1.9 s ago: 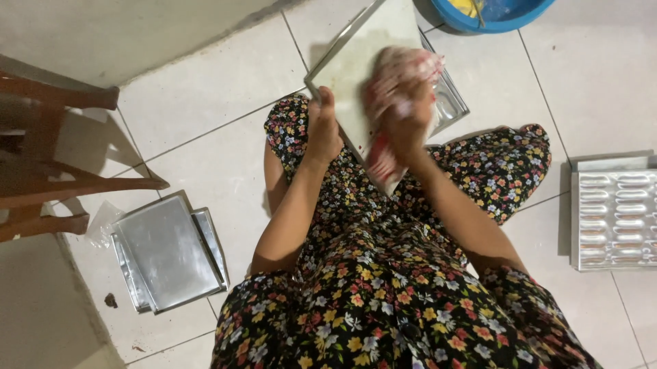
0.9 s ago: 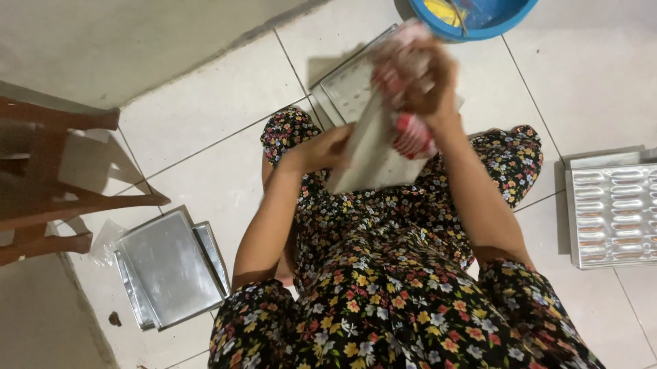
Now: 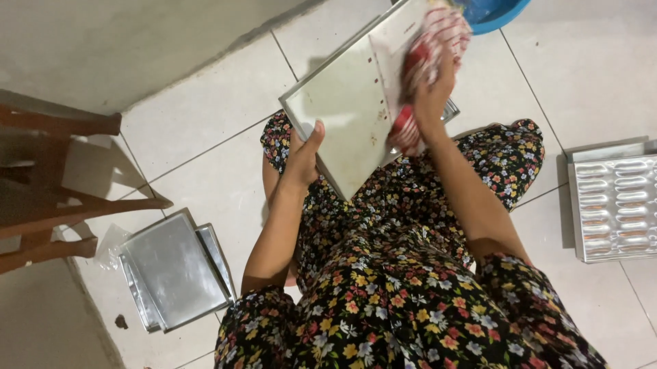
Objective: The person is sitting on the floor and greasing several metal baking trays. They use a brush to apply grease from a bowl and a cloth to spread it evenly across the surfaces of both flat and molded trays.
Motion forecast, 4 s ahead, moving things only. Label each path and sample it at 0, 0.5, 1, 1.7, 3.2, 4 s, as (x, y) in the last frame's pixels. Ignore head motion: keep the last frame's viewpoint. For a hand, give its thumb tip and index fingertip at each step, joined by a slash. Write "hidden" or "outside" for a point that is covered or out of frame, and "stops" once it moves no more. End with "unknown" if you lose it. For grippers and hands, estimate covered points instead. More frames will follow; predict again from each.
flat metal baking tray: (359, 94) (362, 100) (361, 104) (362, 106) (363, 106) (366, 81)
red and white checked cloth: (431, 67) (423, 64) (413, 59) (438, 95) (370, 133) (392, 122)
left hand: (319, 120)/(321, 110) (323, 115)/(327, 107) (316, 129)/(310, 113) (282, 121)/(291, 111) (351, 109)/(321, 72) (329, 100)/(311, 58)
right hand: (413, 65)/(424, 48) (388, 84)/(405, 56) (391, 51)/(395, 47) (441, 48)/(441, 43) (351, 135)/(359, 112) (346, 131)/(346, 124)

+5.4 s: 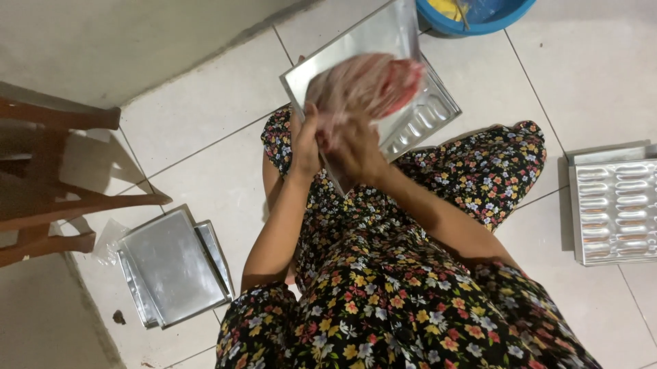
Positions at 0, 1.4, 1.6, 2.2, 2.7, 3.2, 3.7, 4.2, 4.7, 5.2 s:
flat metal baking tray: (359, 90) (361, 65) (329, 63) (372, 93) (347, 72) (354, 82) (366, 95) (345, 69) (345, 61) (356, 94)
red and white checked cloth: (361, 94) (406, 106) (375, 126) (382, 134) (365, 114) (394, 71) (400, 39) (361, 127) (353, 102) (355, 112)
left hand: (309, 104)/(320, 81) (282, 93)/(313, 51) (305, 78)/(293, 72) (342, 118)/(350, 101) (322, 101)/(314, 82) (329, 105)/(320, 77) (341, 112)/(328, 80) (315, 81)/(294, 53) (289, 113)/(320, 109) (363, 121)/(336, 68)
right hand: (333, 131)/(325, 117) (354, 111)/(363, 105) (330, 140)/(333, 124) (341, 134)/(334, 105) (344, 142)/(333, 134) (378, 77)/(380, 51) (365, 38)/(364, 36) (322, 174)/(331, 141) (326, 135)/(325, 122) (333, 160)/(324, 123)

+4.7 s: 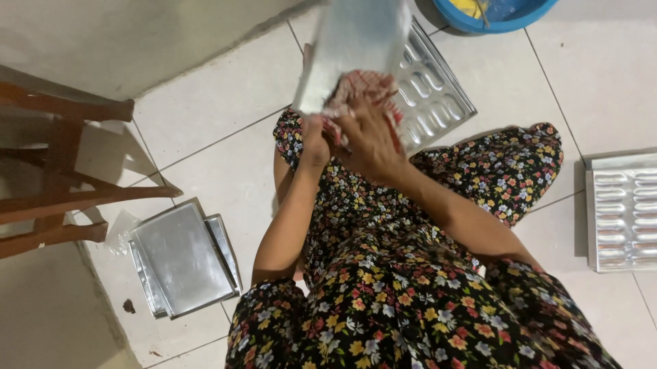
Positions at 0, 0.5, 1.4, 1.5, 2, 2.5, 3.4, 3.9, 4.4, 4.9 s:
flat metal baking tray: (354, 59) (365, 92) (360, 86) (380, 84) (365, 97) (408, 99) (382, 110) (409, 80) (374, 102) (396, 138)
red and white checked cloth: (361, 100) (359, 105) (365, 161) (378, 170) (406, 139) hidden (351, 89) (399, 129) (407, 157) (370, 137)
left hand: (298, 111)/(328, 107) (372, 120)/(346, 66) (372, 104)/(366, 72) (382, 139)/(370, 63) (388, 128)/(415, 105) (329, 77)/(338, 54) (406, 81)/(407, 56) (437, 134)/(443, 100) (473, 112)/(494, 83) (419, 98)/(425, 72)
right hand: (334, 133)/(334, 120) (341, 158)/(333, 121) (358, 122)/(370, 67) (373, 94)/(382, 72) (424, 63)/(421, 65) (483, 50)/(464, 50) (498, 77)/(462, 80) (534, 45)/(502, 43) (485, 64)/(469, 62) (493, 86)/(471, 100)

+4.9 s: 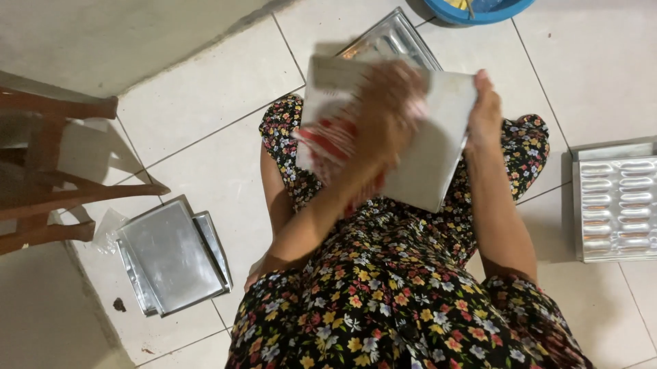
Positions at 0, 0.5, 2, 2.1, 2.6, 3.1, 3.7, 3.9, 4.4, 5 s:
flat metal baking tray: (385, 131) (415, 149) (421, 109) (412, 89) (388, 90) (388, 95) (427, 28) (454, 9) (467, 15) (451, 31)
red and white checked cloth: (349, 135) (354, 122) (397, 159) (388, 162) (414, 130) stops
wooden-handled pastry brush: (469, 8) (469, 8) (469, 8) (465, 3) outside (454, 1) outside outside outside outside
left hand: (406, 90)/(412, 63) (383, 102)/(390, 97) (386, 85)/(380, 78) (373, 86)/(365, 76) (350, 81)/(345, 76) (354, 82)/(345, 78) (376, 2)/(377, 9) outside (413, 10)/outside (390, 9)/(388, 13)
right hand: (480, 76)/(459, 90) (515, 108)/(501, 113) (398, 196)/(412, 180) (419, 180)/(427, 168) (446, 16)/(458, 7) (465, 32)/(461, 22) outside outside (524, 11)/(533, 16) (498, 18)/(508, 32)

